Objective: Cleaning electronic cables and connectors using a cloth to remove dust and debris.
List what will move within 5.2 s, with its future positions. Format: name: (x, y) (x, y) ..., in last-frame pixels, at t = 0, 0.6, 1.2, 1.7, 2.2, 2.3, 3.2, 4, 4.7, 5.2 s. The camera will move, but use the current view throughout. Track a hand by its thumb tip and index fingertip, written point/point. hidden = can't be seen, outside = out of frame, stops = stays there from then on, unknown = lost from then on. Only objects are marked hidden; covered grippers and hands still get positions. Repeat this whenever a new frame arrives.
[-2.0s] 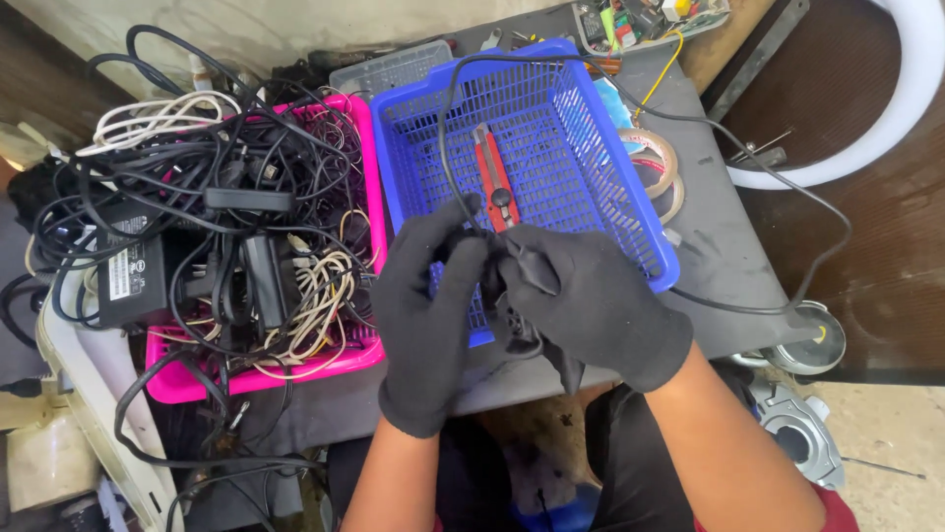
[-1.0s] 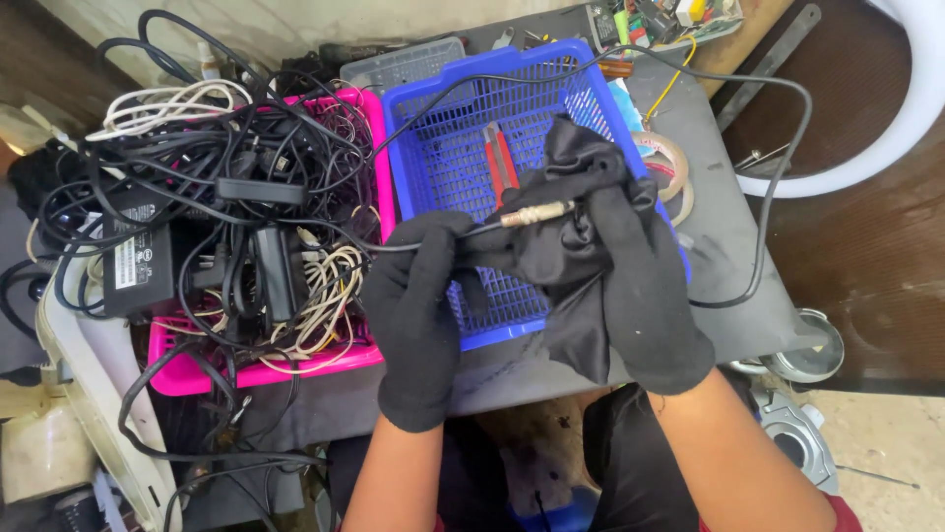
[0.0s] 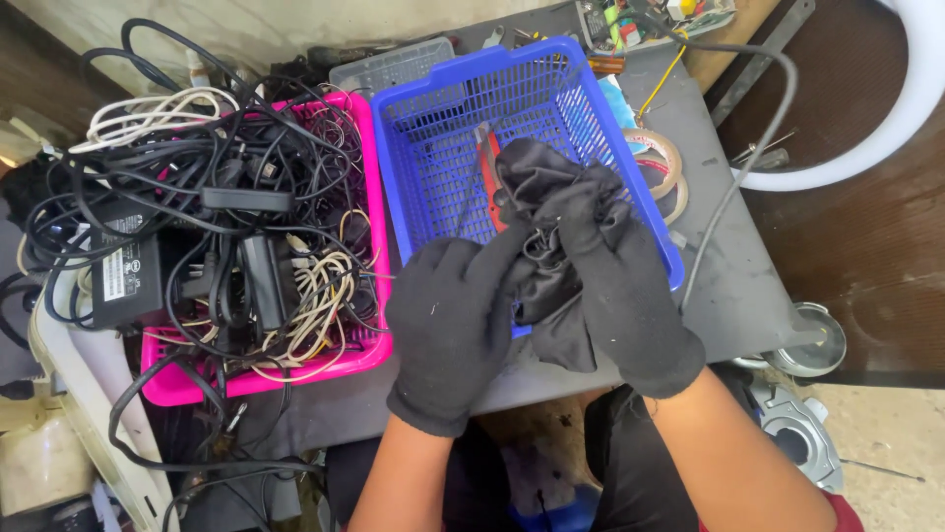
black cable with beige connector: (470, 199) (519, 224) (511, 238) (514, 246) (523, 246) (526, 245) (511, 242) stops
black cleaning cloth: (554, 236) (585, 236) (560, 223) (561, 221) (581, 224) (582, 216) (558, 228) stops
left hand: (515, 260)/(518, 222) (493, 252)/(502, 233) (508, 256)/(499, 229) (510, 257)/(505, 237) (516, 258)/(505, 242) (519, 260)/(511, 243) (514, 255)/(497, 221) (500, 250)/(500, 239) (506, 250)/(503, 235) (505, 249)/(502, 230)
right hand: (573, 194)/(534, 191) (598, 176)/(590, 182) (551, 211)/(546, 184) (545, 204)/(546, 206) (566, 180)/(579, 181) (566, 181)/(584, 176) (532, 225)/(549, 194) (539, 226)/(533, 199) stops

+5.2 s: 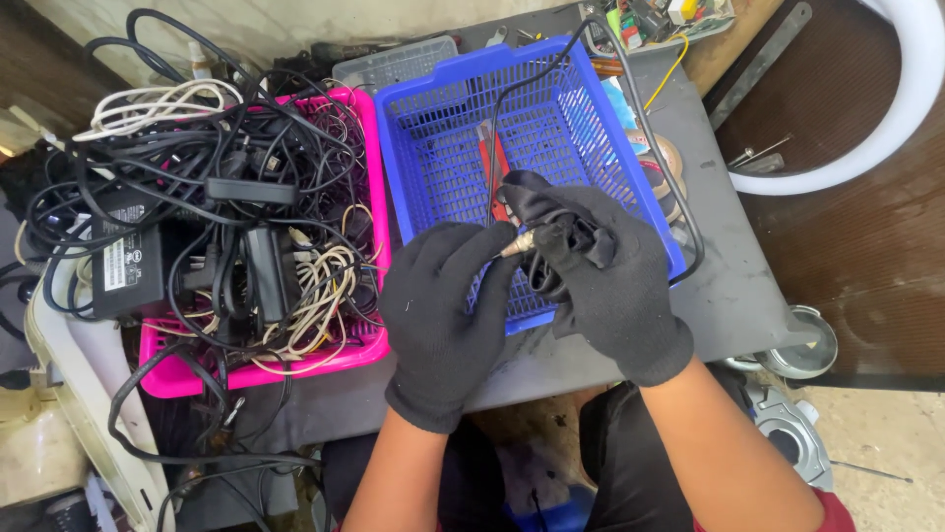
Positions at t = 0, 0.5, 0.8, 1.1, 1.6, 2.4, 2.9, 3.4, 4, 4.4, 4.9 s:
black cable with beige connector: (517, 245) (515, 246) (515, 244) (515, 246) (514, 244) (511, 242) (512, 249) (527, 231) (535, 222) (537, 226) (552, 228)
left hand: (509, 249)/(507, 230) (507, 250)/(507, 236) (505, 253)/(511, 237) (510, 249)/(508, 236) (506, 248)/(508, 238) (494, 248)/(495, 233) (495, 254)/(498, 235) (510, 254)/(500, 230) (486, 244)/(491, 230) (483, 244)/(490, 231) (493, 244)/(495, 230)
right hand: (542, 225)/(532, 201) (531, 229)/(528, 213) (538, 230)/(533, 209) (536, 228)/(531, 208) (534, 224)/(530, 208) (540, 242)/(542, 207) (527, 247)/(513, 206) (549, 215)/(537, 193) (532, 219)/(522, 184) (522, 231)/(508, 211) (517, 239)/(510, 220)

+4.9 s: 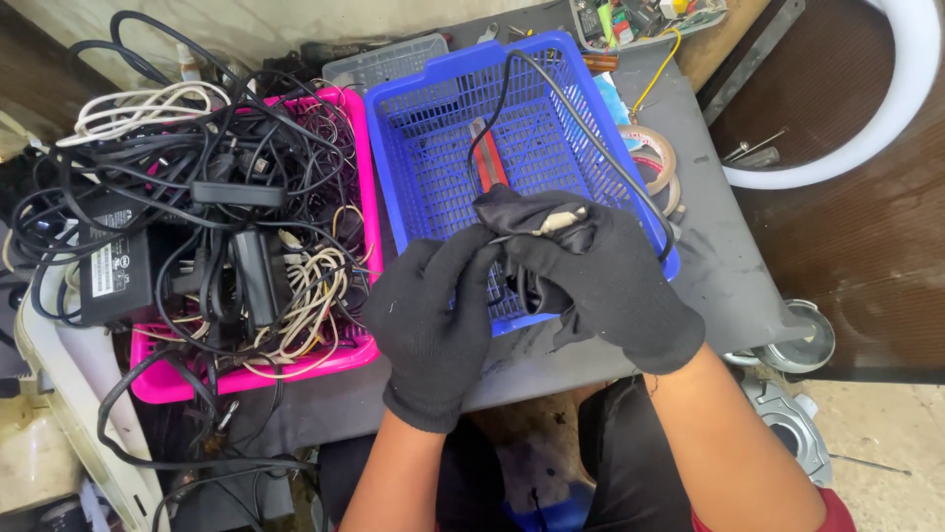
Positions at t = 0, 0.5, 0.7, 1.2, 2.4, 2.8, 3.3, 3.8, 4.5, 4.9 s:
black cable with beige connector: (543, 226) (499, 210) (527, 205) (535, 216) (575, 178) (508, 211) (428, 251) (447, 228) (466, 217) (404, 253)
black cleaning cloth: (543, 236) (570, 218) (559, 219) (577, 237) (547, 224) (503, 263) (500, 255) (522, 268) (544, 250) (509, 269)
left hand: (484, 243)/(485, 229) (468, 235)/(466, 219) (486, 239)/(493, 205) (518, 253)/(515, 220) (532, 305)/(506, 309) (474, 234)/(454, 190) (386, 231)/(392, 223) (470, 250)/(486, 254) (491, 246)/(501, 236) (312, 237)/(357, 241)
right hand: (508, 238)/(501, 218) (577, 140)/(561, 133) (619, 136)/(575, 140) (568, 189)/(551, 189) (518, 206)/(534, 206) (474, 278)/(513, 282) (474, 264)/(519, 270) (489, 290)/(498, 253) (504, 251)/(496, 202) (484, 290)/(481, 265)

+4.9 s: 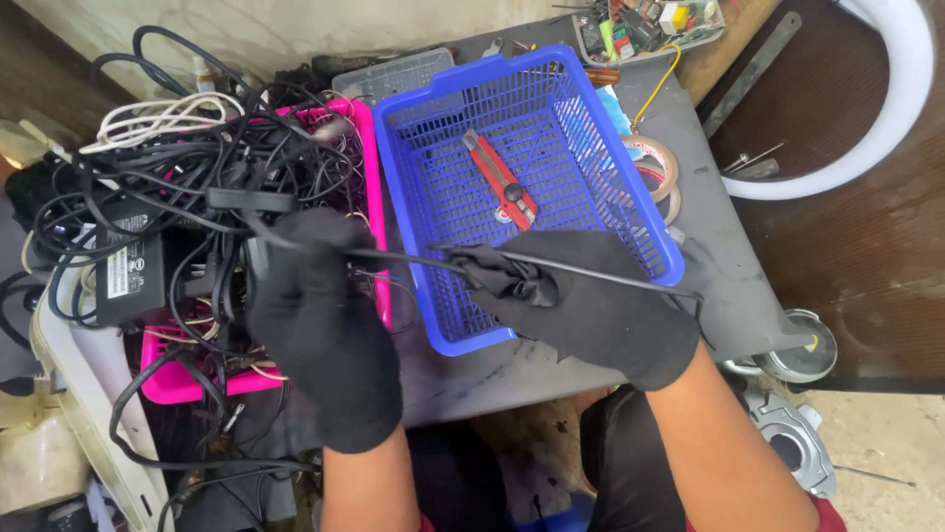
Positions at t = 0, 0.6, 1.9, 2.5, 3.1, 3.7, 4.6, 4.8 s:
black cable with beige connector: (406, 259) (443, 168) (414, 215) (407, 224) (416, 237) (421, 243) (379, 281) (381, 278)
black cleaning cloth: (508, 275) (557, 264) (543, 258) (539, 250) (530, 242) (520, 248) (534, 231) (526, 236)
left hand: (320, 242)/(362, 246) (466, 225)/(451, 176) (461, 222)/(504, 226) (484, 230)/(509, 214) (325, 248)/(353, 223) (331, 250)/(374, 246) (424, 264)/(447, 228) (438, 261)/(468, 244)
right hand: (483, 295)/(481, 271) (545, 227)/(544, 241) (506, 271)/(521, 266) (505, 254)/(522, 261) (511, 256)/(527, 240) (511, 256)/(510, 224) (523, 237)/(520, 199) (530, 245)/(512, 205)

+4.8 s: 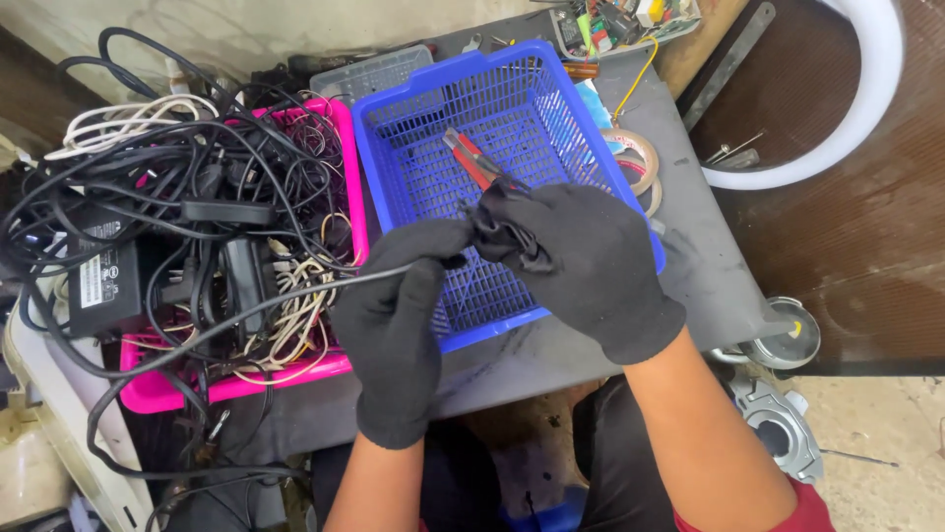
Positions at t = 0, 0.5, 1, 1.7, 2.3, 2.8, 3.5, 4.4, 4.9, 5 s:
black cable with beige connector: (362, 279) (375, 280) (407, 260) (353, 284) (417, 245) (405, 294) (384, 278) (383, 278) (378, 282) (374, 281)
black cleaning cloth: (508, 232) (499, 246) (544, 202) (518, 223) (561, 200) (535, 227) (544, 231) (501, 248) (500, 240) (493, 237)
left hand: (417, 260)/(448, 242) (458, 246)/(467, 242) (326, 263)/(385, 262) (397, 264)/(444, 262) (344, 262)/(392, 261) (490, 253)/(490, 239) (440, 250)/(452, 240) (436, 237)/(454, 235) (427, 236)/(443, 231) (423, 235)/(436, 226)
right hand: (513, 241)/(492, 202) (507, 244)/(483, 213) (528, 202)/(514, 183) (523, 236)/(498, 193) (627, 144)/(576, 151) (530, 216)/(550, 226) (549, 196)/(523, 193) (508, 244)/(485, 209) (525, 236)/(505, 203) (523, 248)/(506, 192)

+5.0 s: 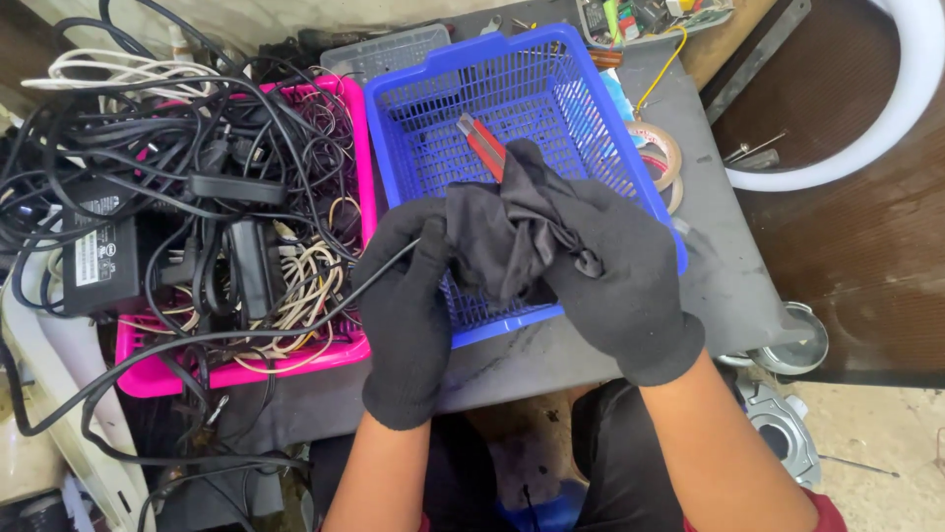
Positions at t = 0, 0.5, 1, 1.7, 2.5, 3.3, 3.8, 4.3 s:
black cable with beige connector: (384, 270) (393, 277) (396, 273) (394, 276) (409, 299) (404, 289) stops
black cleaning cloth: (511, 229) (539, 219) (535, 231) (535, 241) (537, 252) (540, 257) (547, 260) (552, 269)
left hand: (438, 224)/(450, 215) (459, 231)/(476, 226) (454, 228)/(466, 220) (450, 231)/(464, 221) (477, 251)/(477, 237) (474, 242)/(480, 232) (471, 243)/(479, 232) (472, 254)/(482, 241)
right hand: (541, 243)/(527, 182) (581, 203)/(560, 190) (556, 238)/(532, 197) (543, 232)/(537, 202) (543, 215)/(519, 205) (535, 220)/(510, 203) (545, 232)/(527, 200) (540, 244)/(524, 216)

